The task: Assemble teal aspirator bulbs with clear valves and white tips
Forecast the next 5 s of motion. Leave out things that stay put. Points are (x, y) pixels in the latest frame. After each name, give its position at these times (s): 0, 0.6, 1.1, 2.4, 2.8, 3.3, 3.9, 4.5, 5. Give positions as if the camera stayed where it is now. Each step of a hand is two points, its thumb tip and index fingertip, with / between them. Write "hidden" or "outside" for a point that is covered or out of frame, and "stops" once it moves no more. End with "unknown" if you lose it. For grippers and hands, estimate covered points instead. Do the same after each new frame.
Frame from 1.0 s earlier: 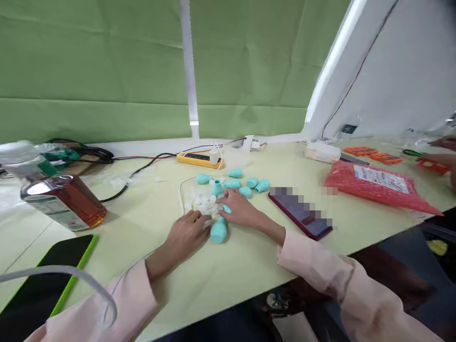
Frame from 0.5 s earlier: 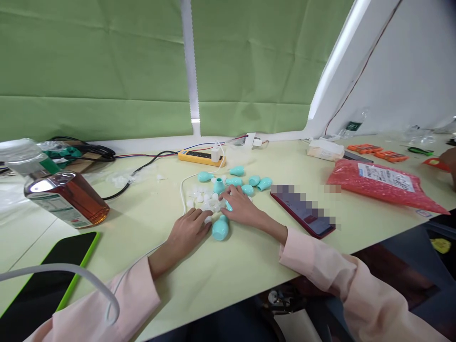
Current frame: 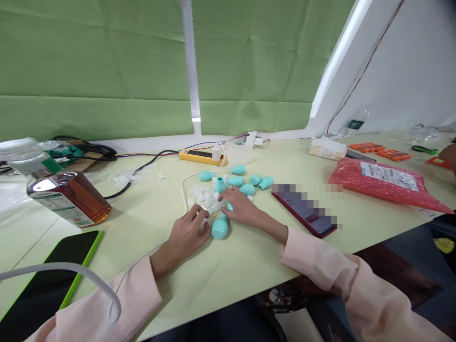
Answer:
clear plastic valve body: hidden (219, 198) (214, 225) (210, 209) (209, 211) (210, 212) (210, 215) stops
small white valve insert: (207, 220) (207, 222) (203, 222) (207, 204) (207, 206) (208, 207) (207, 208) stops
left hand: (204, 222)/(209, 218) (207, 225)/(211, 219) (207, 226)/(208, 222) (203, 214)/(206, 213) (203, 213)/(207, 208) (204, 216)/(211, 208) (206, 216)/(208, 215) (207, 215)/(207, 202) (204, 216)/(207, 203)
right hand: (223, 207)/(219, 202) (219, 204)/(218, 198) (218, 233)/(216, 222) (214, 213)/(217, 211) (214, 208)/(218, 218) (213, 209)/(214, 219) (211, 215)/(214, 223) stops

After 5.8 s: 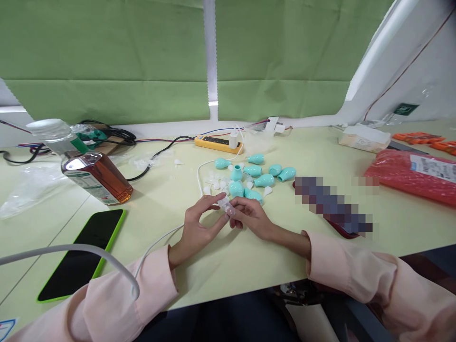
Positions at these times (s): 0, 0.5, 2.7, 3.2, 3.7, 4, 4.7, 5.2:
dark red phone: (332, 206) (332, 206) hidden (198, 182) (163, 202) (145, 212) stops
clear plastic valve body: (227, 206) (225, 207) (234, 229) hidden hidden hidden (217, 211) (218, 213)
left hand: (226, 217)/(227, 195) (228, 218)/(228, 199) (237, 240)/(240, 219) (240, 251)/(249, 236) (245, 262)/(254, 247) (246, 265)/(256, 252) (220, 216)/(213, 206) (226, 218)/(226, 211)

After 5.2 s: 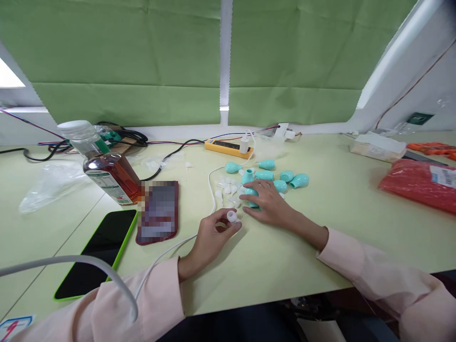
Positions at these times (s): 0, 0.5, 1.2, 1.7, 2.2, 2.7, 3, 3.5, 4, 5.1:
teal aspirator bulb: (251, 197) (255, 192) (262, 218) (257, 223) (264, 225) (258, 234) (257, 236) stops
clear plastic valve body: (232, 218) (238, 221) (237, 230) (238, 231) (241, 235) (232, 233) (232, 232) (237, 239) (232, 232) (232, 236)
left hand: (241, 223)/(240, 216) (244, 227)/(247, 216) (245, 236)/(242, 230) (245, 235)/(246, 235) (249, 240)/(242, 243) (236, 227)/(220, 242) (235, 224)/(223, 243) (237, 228)/(227, 246) (233, 227)/(222, 244) (235, 232)/(220, 243)
right hand: (245, 207)/(240, 199) (253, 203)/(252, 189) (252, 213)/(253, 216) (246, 212)/(247, 223) (251, 222)/(251, 222) (245, 249)/(243, 228) (245, 247)/(241, 228) (253, 240)/(242, 234) (243, 240)/(240, 231) (239, 253)/(242, 243)

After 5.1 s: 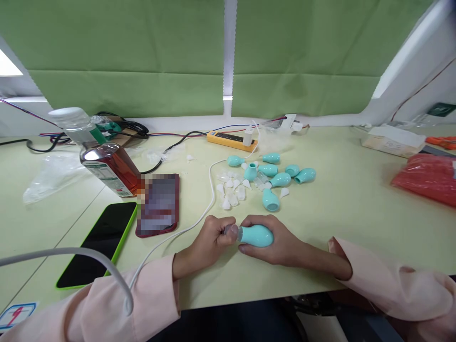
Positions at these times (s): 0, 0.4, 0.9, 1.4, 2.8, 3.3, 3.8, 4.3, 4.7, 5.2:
teal aspirator bulb: (257, 236) (257, 230) (227, 220) (225, 236) (227, 238) (228, 241) (227, 237) (333, 159) (331, 169) (331, 169)
clear plastic valve body: (233, 232) (231, 226) (223, 206) (238, 221) (241, 227) (241, 231) (241, 225) (352, 145) (342, 158) (342, 157)
white cone tip: hidden hidden hidden hidden (250, 222) (249, 227) (249, 219) (361, 138) (355, 144) (348, 151)
left hand: (236, 227)/(220, 238) (243, 229)/(228, 237) (231, 214)/(228, 213) (242, 227)/(234, 235) (247, 235)/(246, 241) (247, 238)/(249, 242) (247, 235)/(253, 233) (243, 235)/(251, 220) (241, 235)/(253, 228) (240, 233)/(251, 230)
right hand: (240, 249)/(243, 239) (240, 249)/(244, 225) (262, 188)/(262, 176) (246, 193)/(238, 182) (259, 224)/(252, 220) (258, 230)/(250, 225) (251, 224)/(250, 223) (366, 130)/(357, 135) (342, 146)/(347, 152) (258, 188)/(258, 180)

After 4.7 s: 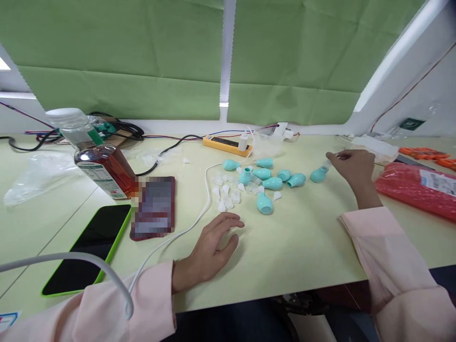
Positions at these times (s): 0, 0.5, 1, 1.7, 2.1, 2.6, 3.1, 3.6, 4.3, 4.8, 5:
teal aspirator bulb: (264, 203) (264, 203) (264, 203) (264, 203) (264, 203) (259, 203) (255, 210) (247, 216) (252, 204) (251, 209) (251, 209)
white cone tip: (338, 153) (332, 159) stops
clear plastic valve body: (257, 190) (257, 190) (254, 190) (230, 218) (231, 226) (229, 220) (227, 215) (228, 218) (225, 220) stops
left hand: (236, 237)/(248, 230) (236, 235)/(246, 232) (236, 235)/(246, 234) (235, 221)/(235, 215) (235, 230)/(230, 227) (231, 233)/(242, 227) (228, 222)/(231, 208) (232, 222)/(238, 209) (230, 223)/(227, 219) (228, 229)/(234, 219) (231, 226)/(235, 214)
right hand: (328, 154)/(333, 159) (252, 192)/(252, 184) (252, 193)/(247, 195) (240, 222)/(232, 206) (252, 204)/(250, 190) (259, 208)/(251, 199) (263, 217)/(246, 196) (252, 225)/(240, 205) (246, 203)/(243, 194) (226, 188)/(222, 188) (223, 190)/(223, 191)

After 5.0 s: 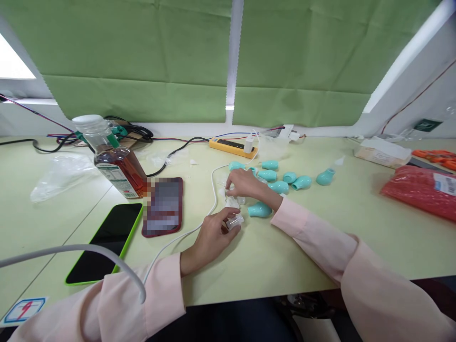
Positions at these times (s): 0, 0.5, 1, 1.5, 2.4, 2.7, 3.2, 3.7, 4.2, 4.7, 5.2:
teal aspirator bulb: (259, 210) (259, 210) (259, 210) (259, 210) (259, 210) (259, 210) (265, 210) (252, 235) (247, 234) (249, 236) (253, 238)
clear plastic valve body: (234, 221) (232, 215) (240, 227) (239, 226) (245, 235) (240, 230) (236, 233) (232, 238) (231, 234) (236, 239) (236, 238)
small white valve insert: (229, 191) (235, 201) (243, 225) (242, 222) (244, 225) (242, 226) (242, 230) hidden hidden hidden hidden
left hand: (237, 226)/(241, 214) (235, 214)/(236, 207) (242, 221)/(236, 217) (240, 219)/(232, 215) (248, 231)/(242, 227) (242, 222)/(245, 219) (241, 224)/(238, 223) (227, 215)/(232, 221) (226, 224)/(227, 219) (232, 234)/(238, 233) (228, 229)/(234, 226)
right hand: (230, 191)/(230, 191) (236, 201)/(234, 202) (247, 229)/(246, 228) (247, 227)/(241, 225) (247, 238)/(241, 217) (259, 210)/(252, 199) (265, 219)/(256, 208) (248, 248)/(245, 233) (238, 249)/(240, 228) (241, 252)/(237, 236) (241, 230)/(244, 231)

